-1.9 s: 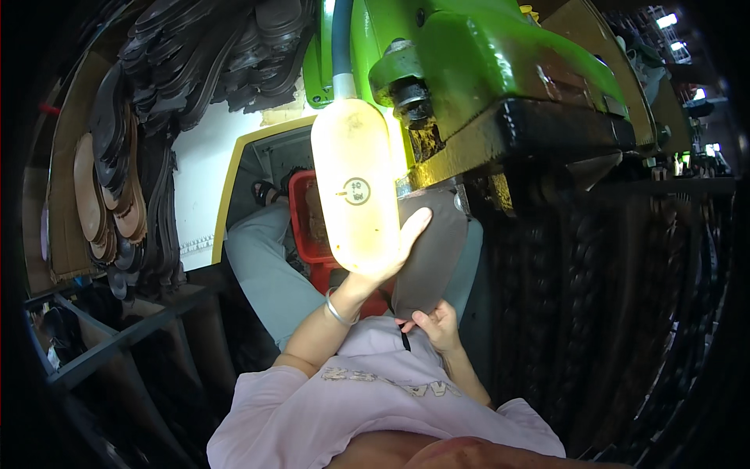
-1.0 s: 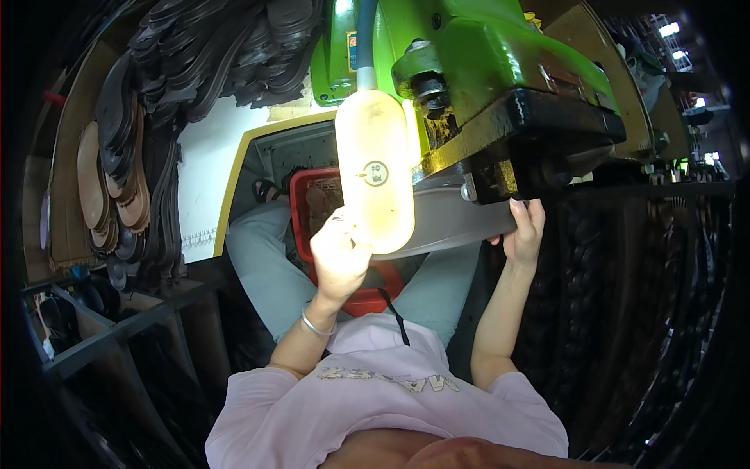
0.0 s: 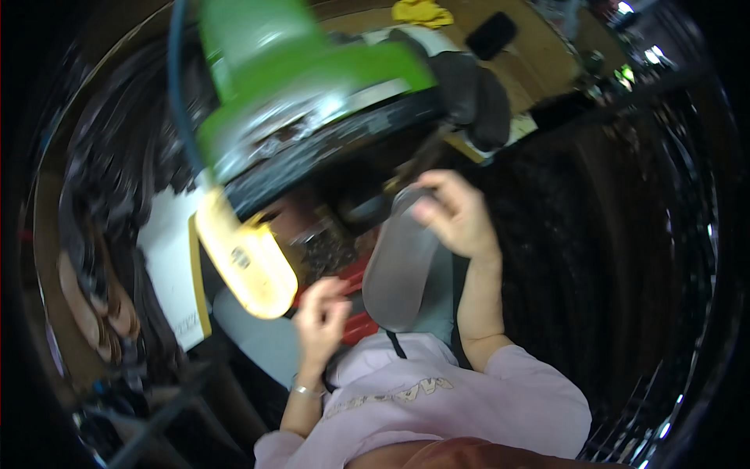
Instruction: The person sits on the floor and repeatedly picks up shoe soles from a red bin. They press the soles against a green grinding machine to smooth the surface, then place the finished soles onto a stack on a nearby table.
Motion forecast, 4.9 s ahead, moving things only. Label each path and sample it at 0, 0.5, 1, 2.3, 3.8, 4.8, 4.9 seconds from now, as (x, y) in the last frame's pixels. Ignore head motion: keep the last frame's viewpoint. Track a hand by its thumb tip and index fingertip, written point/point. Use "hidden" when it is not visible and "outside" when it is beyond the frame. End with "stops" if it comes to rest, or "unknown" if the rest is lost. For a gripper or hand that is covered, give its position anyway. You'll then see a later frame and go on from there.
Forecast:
dark brown shoe sole: (400, 260) (506, 113) hidden hidden hidden hidden hidden
tan shoe sole: (80, 300) (78, 285) (74, 348) (396, 233) (416, 241) (373, 269) (383, 271)
left hand: (341, 304)/(328, 283) (98, 302)/(83, 310) (126, 419)/(111, 410) (351, 250)/(342, 234) (365, 254)/(352, 229) (351, 233)/(352, 227) (349, 241)/(349, 228)
right hand: (430, 200)/(433, 178) (519, 133)/(520, 137) (424, 214)/(417, 209) (465, 200)/(467, 183) (480, 220)/(479, 204) (409, 301)/(398, 289) (425, 299)/(419, 287)

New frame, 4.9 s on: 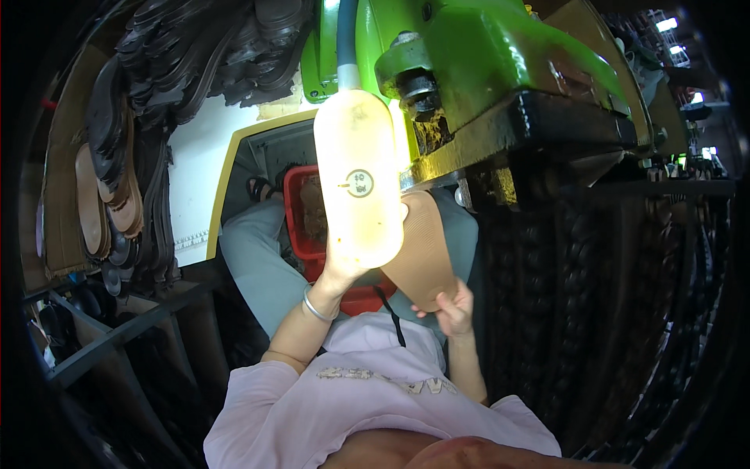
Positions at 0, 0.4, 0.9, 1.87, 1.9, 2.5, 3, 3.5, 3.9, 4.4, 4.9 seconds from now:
tan shoe sole: (420, 251) (458, 220) (447, 226) (430, 241) (432, 242) (422, 213) (329, 246) (396, 259) (386, 249) (404, 266) (548, 106)
tan shoe sole: (89, 202) (89, 202) (89, 202) (89, 202) (89, 202) (89, 202) (89, 202) (89, 202) (89, 202) (89, 202) (87, 183)
left hand: (397, 209)/(399, 197) (390, 217)/(387, 196) (387, 229)/(381, 212) (413, 201)/(405, 201) (410, 202)/(402, 202) (346, 220)/(338, 199) (263, 258)/(255, 245) (392, 287)/(375, 262) (388, 235)/(382, 220) (330, 251)/(307, 219) (107, 204)/(90, 208)
right hand: (442, 291)/(437, 277) (526, 207)/(526, 191) (492, 225)/(491, 207) (452, 274)/(447, 264) (458, 273)/(453, 265) (508, 174)/(506, 156) (401, 206)/(411, 181) (398, 209)/(433, 205) (428, 206)/(450, 204) (436, 225)/(454, 204) (541, 122)/(557, 128)

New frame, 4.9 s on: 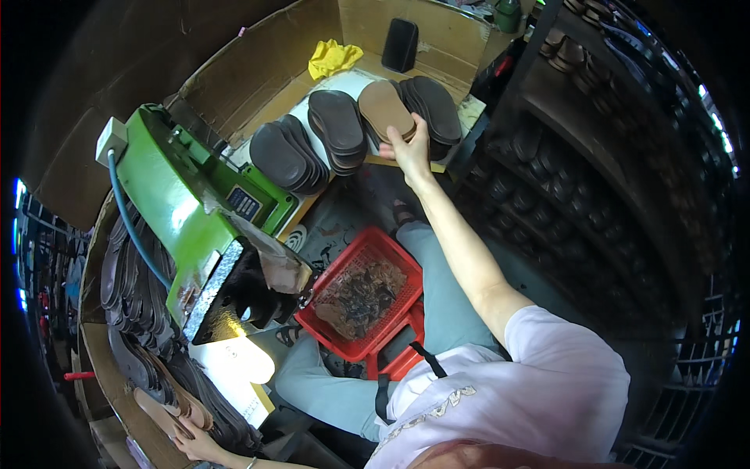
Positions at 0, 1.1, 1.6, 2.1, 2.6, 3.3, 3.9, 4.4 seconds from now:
tan shoe sole: (157, 413) (374, 304) (369, 307) (316, 317) (308, 363) (361, 322) (300, 337) (314, 364)
left hand: (182, 418)/(172, 428) (372, 283)/(368, 271) (353, 306)/(341, 291) (317, 331)/(305, 320) (326, 386)/(318, 377) (346, 310)/(334, 300) (321, 345)/(301, 329) (353, 383)/(344, 382)
right hand: (390, 129)/(411, 114) (444, 305)/(435, 287) (454, 283)/(450, 267) (374, 216)/(366, 191) (337, 301)/(326, 279) (450, 325)/(446, 319) (374, 236)/(366, 226) (326, 306)/(323, 288)

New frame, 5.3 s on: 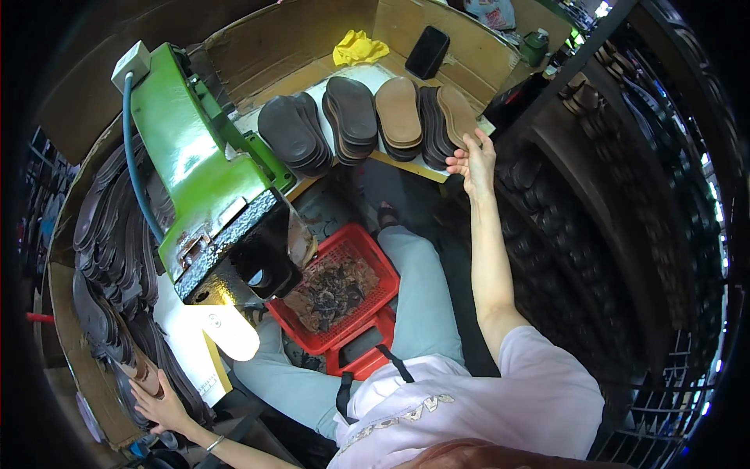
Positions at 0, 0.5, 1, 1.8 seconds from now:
tan shoe sole: (458, 117) (435, 129) stops
tan shoe sole: (143, 373) (138, 405) (252, 380) (350, 296)
left hand: (155, 376)/(131, 385) (147, 448)/(141, 448) (251, 405)/(202, 366) (322, 301)/(303, 283)
right hand: (465, 135)/(474, 130) (454, 165)/(463, 149) (349, 325)/(326, 312) (422, 286)/(421, 262)

